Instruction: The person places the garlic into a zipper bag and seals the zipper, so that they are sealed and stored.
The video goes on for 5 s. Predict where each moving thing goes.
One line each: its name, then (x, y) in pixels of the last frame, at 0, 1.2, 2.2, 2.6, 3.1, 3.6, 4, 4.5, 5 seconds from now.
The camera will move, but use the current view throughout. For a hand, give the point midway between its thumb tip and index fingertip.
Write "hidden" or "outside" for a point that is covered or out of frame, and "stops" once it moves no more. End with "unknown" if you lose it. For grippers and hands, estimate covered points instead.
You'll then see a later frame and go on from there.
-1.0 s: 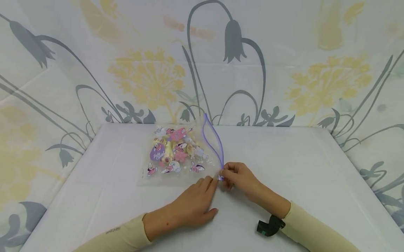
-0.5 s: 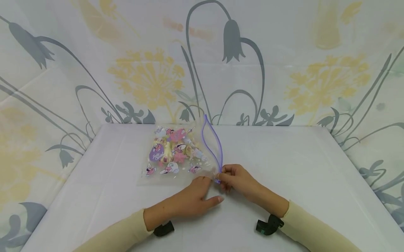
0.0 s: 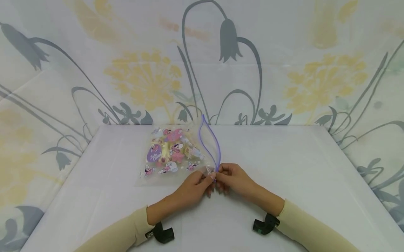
clear cartoon-print zipper bag of garlic: (176, 151) (178, 150) (179, 151) (179, 150) (180, 150) (181, 149) (182, 148) (184, 146) (185, 145)
right hand: (217, 177) (220, 174) (220, 160) (219, 156) (219, 150) (219, 143) (219, 137) (221, 131) (222, 129)

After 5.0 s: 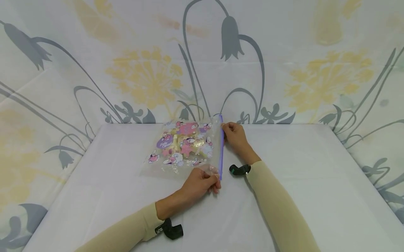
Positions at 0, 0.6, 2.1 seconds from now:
left hand: (221, 178) (221, 178) (222, 187)

